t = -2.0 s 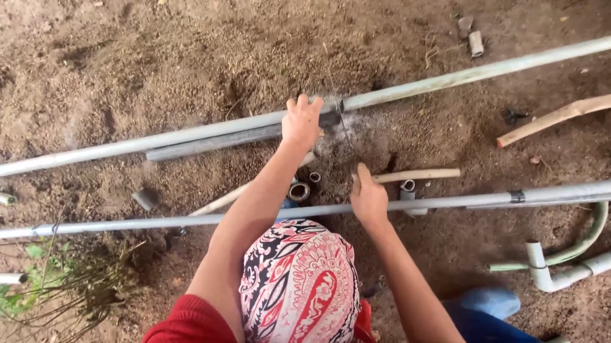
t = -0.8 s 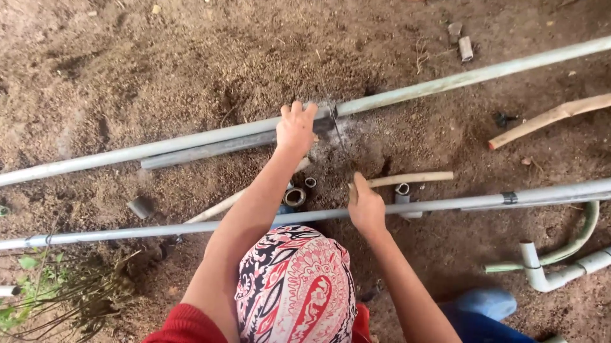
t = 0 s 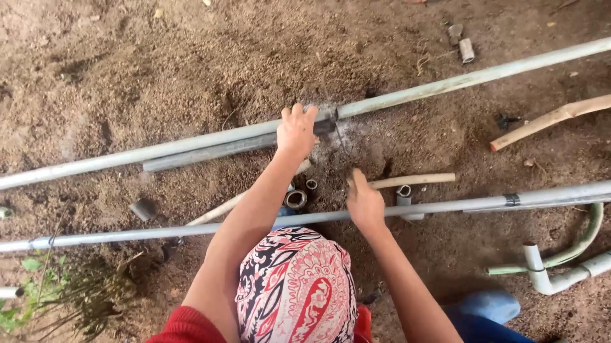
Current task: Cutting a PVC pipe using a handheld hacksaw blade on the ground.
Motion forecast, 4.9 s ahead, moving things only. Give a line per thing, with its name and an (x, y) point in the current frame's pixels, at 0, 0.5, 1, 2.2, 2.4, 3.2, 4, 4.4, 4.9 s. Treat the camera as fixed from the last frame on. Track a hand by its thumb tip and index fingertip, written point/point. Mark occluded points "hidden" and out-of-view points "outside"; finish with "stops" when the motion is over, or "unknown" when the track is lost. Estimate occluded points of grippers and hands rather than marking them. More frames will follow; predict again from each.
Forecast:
hacksaw blade: (337, 129) (340, 136) (337, 120) (339, 134) (331, 108) (336, 120) (339, 124) (340, 134) (336, 124)
right hand: (351, 186)/(353, 171) (354, 191)/(355, 178) (352, 179)/(352, 165) (356, 191)/(358, 176) (346, 167)/(346, 155) (353, 181)/(354, 165) (357, 186)/(356, 173) (354, 189)/(355, 177) (353, 181)/(354, 167)

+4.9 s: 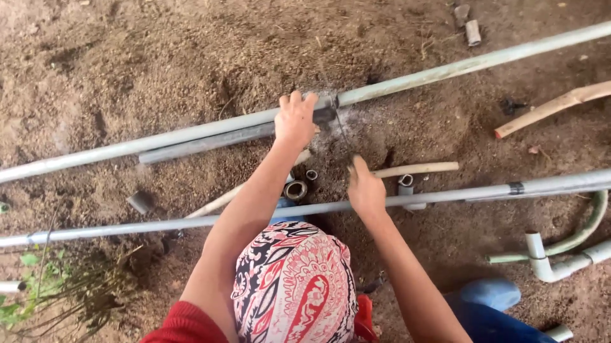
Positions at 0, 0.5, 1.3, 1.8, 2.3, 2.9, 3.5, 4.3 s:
hacksaw blade: (336, 112) (334, 110) (334, 111) (331, 93) (329, 93) (337, 116) (333, 96) (332, 91)
right hand: (354, 172)/(355, 157) (347, 161)/(348, 147) (349, 165)/(352, 153) (348, 151)/(349, 137) (345, 152)/(346, 140) (355, 176)/(354, 163) (351, 159)/(351, 144) (347, 150)/(348, 144)

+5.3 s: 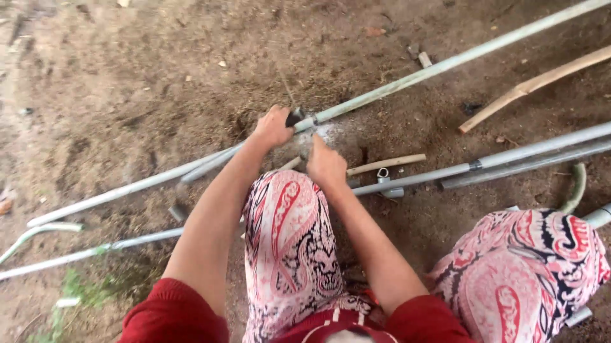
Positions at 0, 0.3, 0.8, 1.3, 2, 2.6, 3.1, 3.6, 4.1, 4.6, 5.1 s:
hacksaw blade: (297, 107) (318, 64) (336, 82) (306, 123) (308, 140) (305, 141) (304, 140) (306, 138) (312, 130) (306, 122) (275, 94)
short dark gray PVC pipe: (239, 150) (225, 135) (227, 134) (233, 143) (225, 146) (215, 148) (213, 148) (214, 145) (214, 152) (229, 146) (221, 153)
left hand: (293, 130)/(290, 116) (279, 114)/(271, 93) (302, 121)/(302, 100) (296, 124)/(301, 113) (285, 120)/(290, 111) (281, 119)/(287, 112) (279, 118)/(286, 112) (279, 114)/(283, 111) (286, 122)/(290, 116) (291, 115)/(295, 109) (269, 114)/(271, 98)
right hand: (309, 149)/(312, 144) (331, 127)/(326, 119) (346, 146)/(346, 130) (328, 184)/(330, 166) (328, 188)/(327, 171) (325, 189)/(325, 172) (325, 190)/(324, 173) (327, 186)/(325, 170) (333, 185)/(332, 168) (325, 167)/(324, 150) (312, 128)/(317, 130)

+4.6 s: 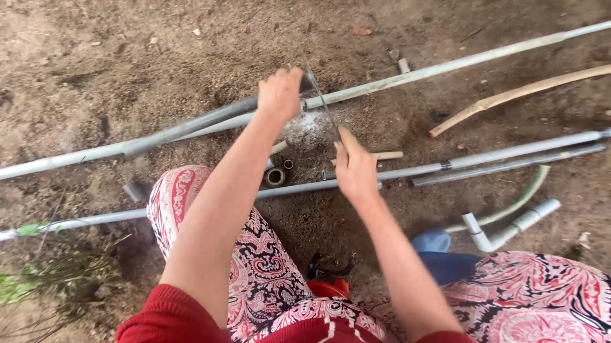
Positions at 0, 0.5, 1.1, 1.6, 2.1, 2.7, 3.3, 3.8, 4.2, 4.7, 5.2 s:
hacksaw blade: (321, 97) (301, 59) (315, 75) (339, 92) (358, 81) (346, 82) (340, 55) (349, 61) (359, 79) (362, 95) (359, 101)
short dark gray PVC pipe: (218, 116) (210, 123) (236, 116) (246, 119) (263, 127) (259, 116) (270, 116) (274, 118) (277, 115) (283, 107) (282, 109)
long pale greenish PVC pipe: (425, 71) (425, 71) (425, 71) (425, 71) (425, 71) (425, 71) (418, 68) (417, 68) (417, 58) stops
left hand: (291, 92)/(295, 86) (271, 86)/(274, 69) (292, 103)/(291, 89) (311, 109)/(309, 91) (346, 111)/(341, 100) (328, 110)/(330, 92) (323, 115)/(327, 99) (327, 115)/(328, 99) (343, 106)/(336, 98) (348, 99)/(339, 92) (339, 95)/(334, 98)
right hand: (336, 146)/(335, 129) (337, 101)/(339, 104) (338, 121)/(337, 116) (348, 136)/(349, 131) (359, 129)/(362, 125) (354, 124)/(356, 119) (351, 87)/(356, 83) (358, 88)/(362, 81) (366, 117)/(367, 119) (377, 140)/(374, 124) (375, 146)/(372, 127)

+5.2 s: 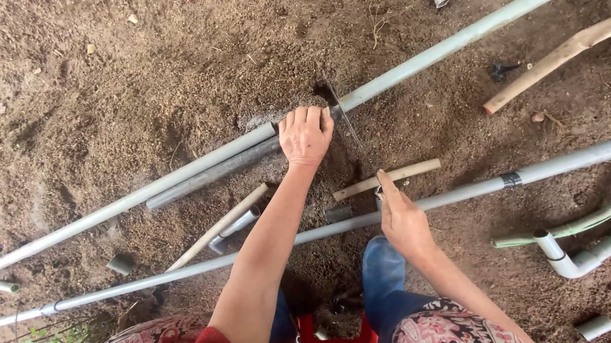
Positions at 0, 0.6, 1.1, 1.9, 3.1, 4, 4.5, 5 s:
hacksaw blade: (351, 129) (352, 131) (348, 123) (346, 118) (332, 119) (322, 104) stops
short dark gray PVC pipe: (243, 159) (242, 160) (241, 160) (240, 162) (232, 168) stops
right hand: (383, 200)/(375, 173) (385, 200)/(376, 172) (387, 198)/(376, 171) (384, 191)/(374, 163) (375, 187)/(362, 162) (362, 171)/(350, 146) (360, 168)/(349, 142) (358, 168)/(345, 143)

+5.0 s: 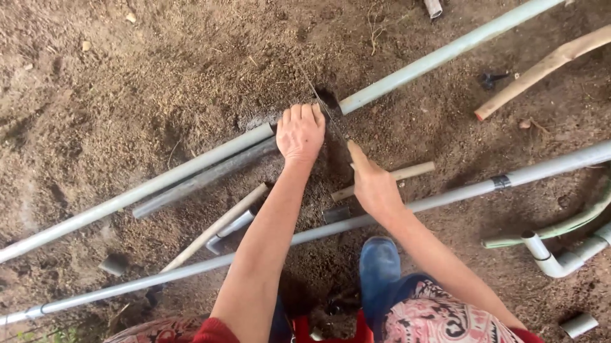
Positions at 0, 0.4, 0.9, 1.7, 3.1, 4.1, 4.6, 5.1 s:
hacksaw blade: (323, 101) (335, 120) (322, 101) (333, 118) (320, 102) (318, 95) (327, 108) (335, 120)
right hand: (358, 168)/(347, 142) (368, 180)/(358, 156) (363, 169)/(351, 146) (373, 189)/(362, 165) (359, 169)/(348, 146) (358, 160)/(346, 137) (365, 175)/(354, 152) (372, 188)/(363, 165)

